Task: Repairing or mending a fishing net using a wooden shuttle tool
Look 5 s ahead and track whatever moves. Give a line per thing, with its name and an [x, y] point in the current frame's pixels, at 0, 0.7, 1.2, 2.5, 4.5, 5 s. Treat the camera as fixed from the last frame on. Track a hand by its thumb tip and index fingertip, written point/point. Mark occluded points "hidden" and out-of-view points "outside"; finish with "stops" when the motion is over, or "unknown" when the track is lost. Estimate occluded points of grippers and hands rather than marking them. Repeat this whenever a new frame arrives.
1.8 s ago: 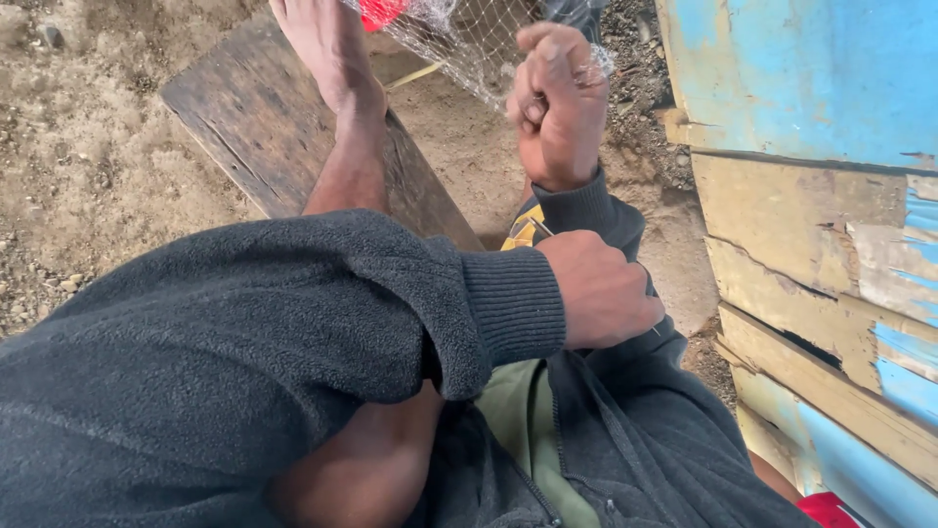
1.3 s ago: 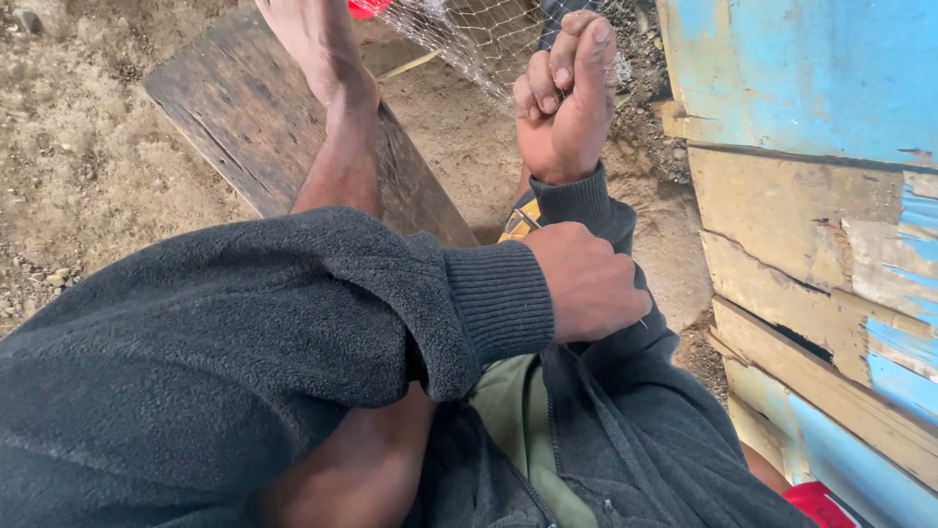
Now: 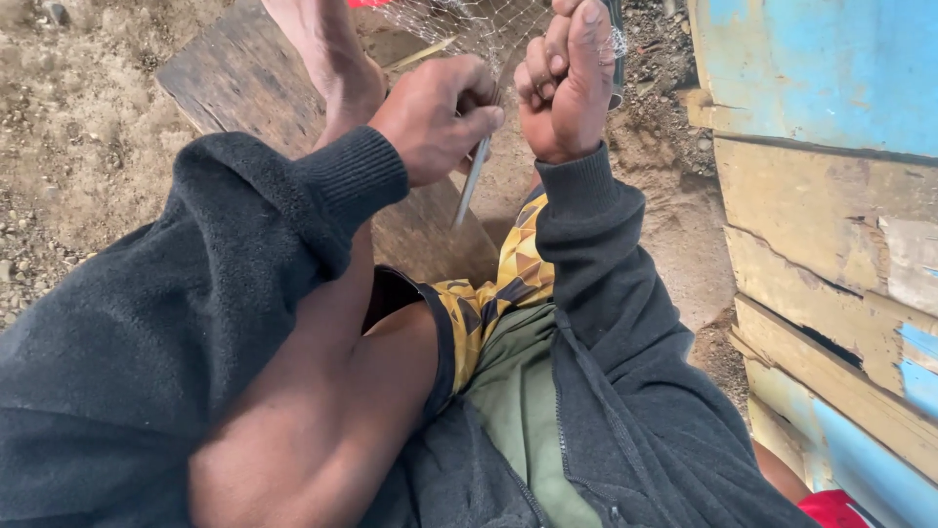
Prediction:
wooden netting shuttle: [482, 139] [479, 114] [484, 127] [441, 90] [599, 149] [599, 266]
clear mesh fishing net: [491, 23] [480, 19] [485, 21] [505, 22] [499, 71] [497, 54]
left hand: [495, 114]/[482, 118] [489, 82]/[474, 87] [493, 85]/[482, 94] [482, 82]/[480, 75] [648, 282]/[633, 250] [658, 326]/[643, 320]
right hand: [590, 15]/[558, 14] [588, 12]/[560, 13] [588, 13]/[557, 4] [590, 21]/[563, 45] [568, 78]/[598, 61] [587, 102]/[581, 52]

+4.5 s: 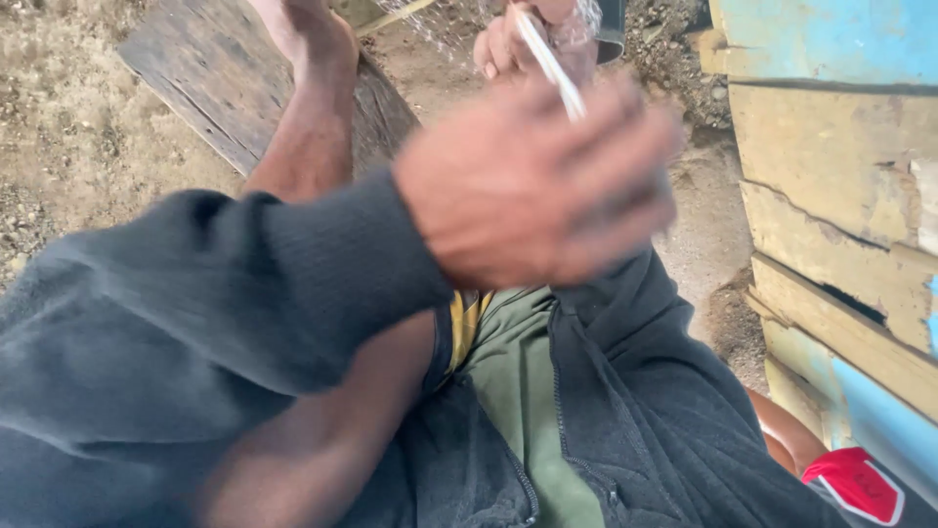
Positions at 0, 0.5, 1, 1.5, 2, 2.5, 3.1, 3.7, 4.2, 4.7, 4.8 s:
wooden netting shuttle: [572, 103] [587, 232] [457, 46] [437, 19] outside outside [414, 46] [404, 95] [442, 182] [489, 183] [486, 180]
clear mesh fishing net: [457, 21] [459, 2] outside outside outside outside [600, 6] outside [469, 4] [457, 4] [458, 5]
left hand: [630, 248]/[613, 213] [649, 293]/[634, 287] [462, 20]/[474, 30] outside outside outside [470, 10]/[480, 28] [452, 100]/[447, 97] [491, 189]/[504, 170] [548, 174]/[552, 156] [542, 172]/[546, 155]
right hand: [533, 23]/[567, 1] [561, 51]/outside [561, 3]/[509, 22] outside/[541, 24] outside/[540, 32] outside/[543, 30] outside/[527, 24] [516, 1]/outside [511, 29]/[511, 15] [503, 17]/[516, 9] [508, 13]/[519, 6]

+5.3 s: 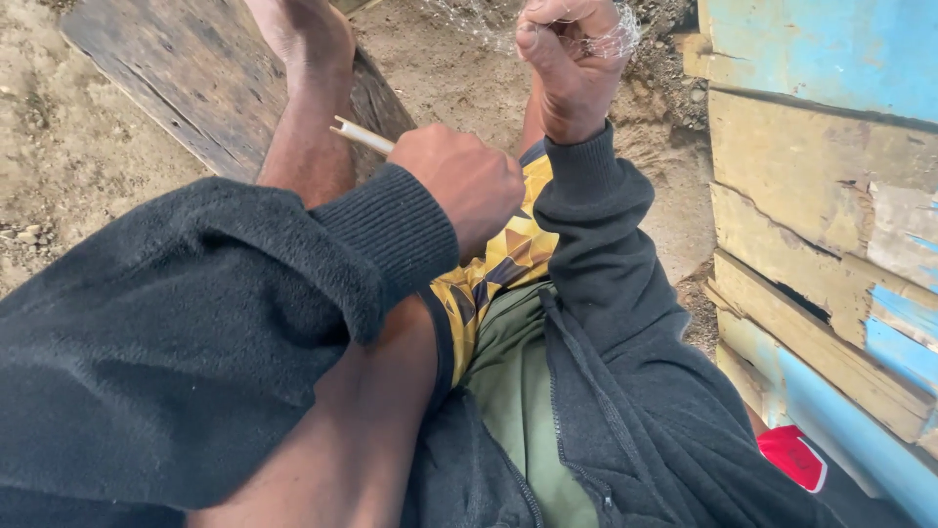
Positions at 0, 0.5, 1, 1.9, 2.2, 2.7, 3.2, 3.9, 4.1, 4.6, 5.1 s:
wooden netting shuttle: [432, 170] [408, 160] [468, 194] [502, 182] [502, 185] [509, 187] [497, 187] [510, 194] [514, 200] [515, 210] [535, 205]
clear mesh fishing net: [484, 21] [475, 16] [482, 24] [499, 48] [509, 50] [504, 47] [502, 48] [507, 45] [504, 44] [487, 26] [481, 16]
left hand: [485, 187]/[475, 195] [469, 178]/[432, 196] [540, 197]/[521, 199] [585, 182]/[582, 168] [587, 189]/[580, 175] [593, 206]/[578, 190] [593, 221]/[571, 203] [599, 233]/[568, 211] [598, 236]/[566, 213] [590, 215]/[585, 187] [628, 263]/[621, 182]
right hand: [520, 26]/[534, 22] [498, 26]/[508, 23] [515, 32]/[526, 24] [578, 21]/[568, 3] [591, 18]/outside [579, 47]/[558, 52] [587, 64]/[544, 59] [547, 41]/[566, 36] [546, 38]/[561, 40] [534, 49]/[536, 28] [530, 45]/[527, 35]

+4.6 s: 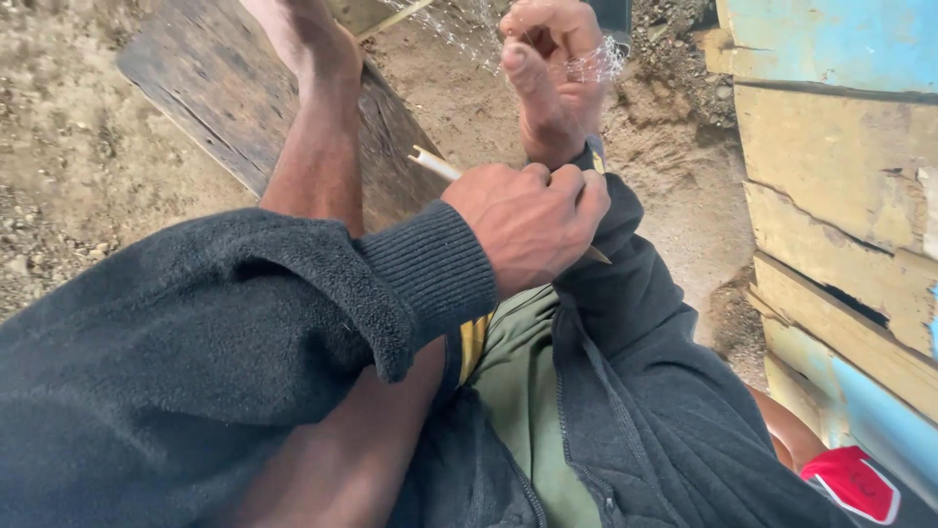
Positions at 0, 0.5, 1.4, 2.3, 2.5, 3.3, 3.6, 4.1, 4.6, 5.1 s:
wooden netting shuttle: [510, 207] [531, 201] [534, 197] [519, 186] [503, 183] [521, 194] [397, 68] [350, 48] [400, 43] [457, 66]
clear mesh fishing net: [469, 29] [460, 20] [452, 37] [444, 32] [432, 29] [436, 30] [403, 13] [469, 21] [491, 22] [452, 16]
left hand: [583, 209]/[579, 182] [625, 256]/[616, 176] [609, 222]/[607, 190] [604, 211]/[605, 168] [579, 198]/[577, 172] [596, 211]/[597, 185] [521, 91]/[525, 84] [420, 63]/[412, 72] [440, 57]/[449, 60] [527, 116]/[514, 117]
right hand: [514, 48]/[516, 29] [507, 43]/[506, 35] [479, 109]/[482, 91] [477, 88]/[476, 78] [469, 73]/[471, 63] [481, 78]/[488, 65] [487, 88]/[498, 81] [494, 77]/[494, 80] [486, 80]/[491, 86] [468, 102]/[489, 101]

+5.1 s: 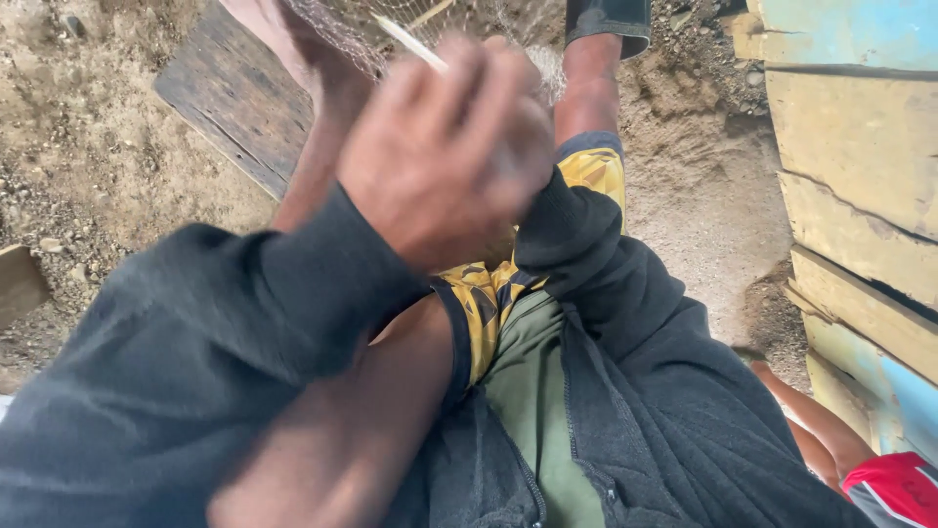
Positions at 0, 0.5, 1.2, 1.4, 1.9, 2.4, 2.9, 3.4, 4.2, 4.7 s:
wooden netting shuttle: [454, 76] [536, 277] [396, 204] [387, 204] [377, 222] [397, 191] [430, 189] [382, 98] [414, 128] [447, 116]
clear mesh fishing net: [454, 23] [461, 36] [457, 40] [455, 47] [461, 50] [450, 38] [446, 40] [472, 29] [455, 30] [450, 20]
left hand: [527, 121]/[514, 122] [633, 331]/[621, 332] [498, 231]/[465, 160] [466, 212]/[457, 185] [439, 220]/[453, 197] [464, 190]/[462, 156] [500, 214]/[475, 192] [429, 112]/[428, 23] [435, 117]/[434, 114] [489, 107]/[509, 74]
right hand: [473, 107]/[495, 105] [486, 103]/[494, 94] [463, 123]/[469, 114] [456, 137]/[461, 128] [457, 142]/[456, 135] [457, 125]/[456, 116] [476, 93]/[485, 106] [533, 75]/[513, 44] [499, 94]/[535, 55] [493, 103]/[526, 62]

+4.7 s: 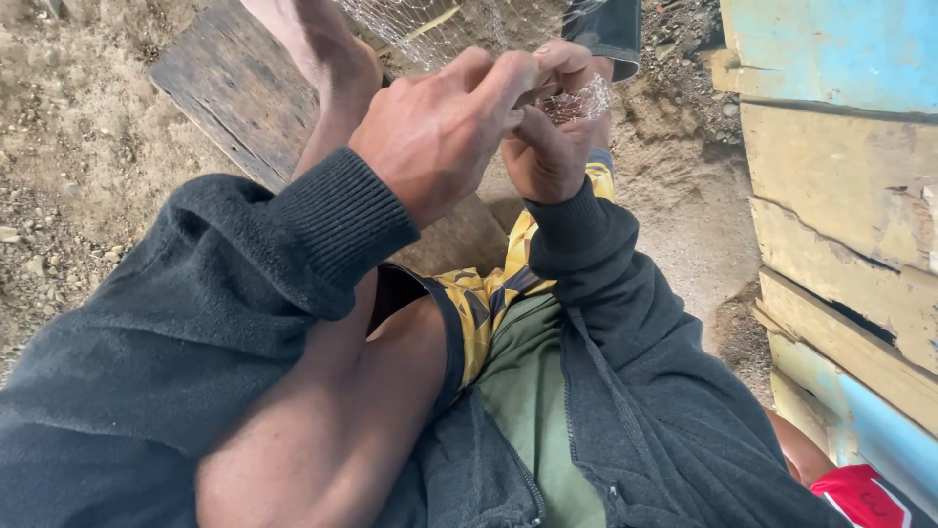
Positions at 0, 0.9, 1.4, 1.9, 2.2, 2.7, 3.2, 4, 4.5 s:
wooden netting shuttle: [462, 117] [462, 163] [432, 50] [422, 87] [445, 101] [427, 89] [405, 73] [313, 140] [414, 162]
clear mesh fishing net: [469, 26] [540, 42] [531, 35] [470, 25] [477, 35] [477, 33] [510, 40] [474, 70] [573, 94]
left hand: [502, 111]/[524, 81] [446, 136]/[497, 112] [469, 50]/[482, 39] [459, 85]/[475, 75] [487, 122]/[520, 93] [512, 149]/[534, 163] [454, 73]/[441, 46] [431, 140]/[385, 117] [484, 162]/[466, 166]
right hand: [504, 108]/[538, 72] [508, 119]/[512, 76] [527, 91]/[526, 86] [526, 99]/[521, 110] [522, 104]/[521, 109] [528, 137]/[510, 109] [526, 103]/[516, 103] [507, 123]/[525, 88] [513, 122]/[519, 97]

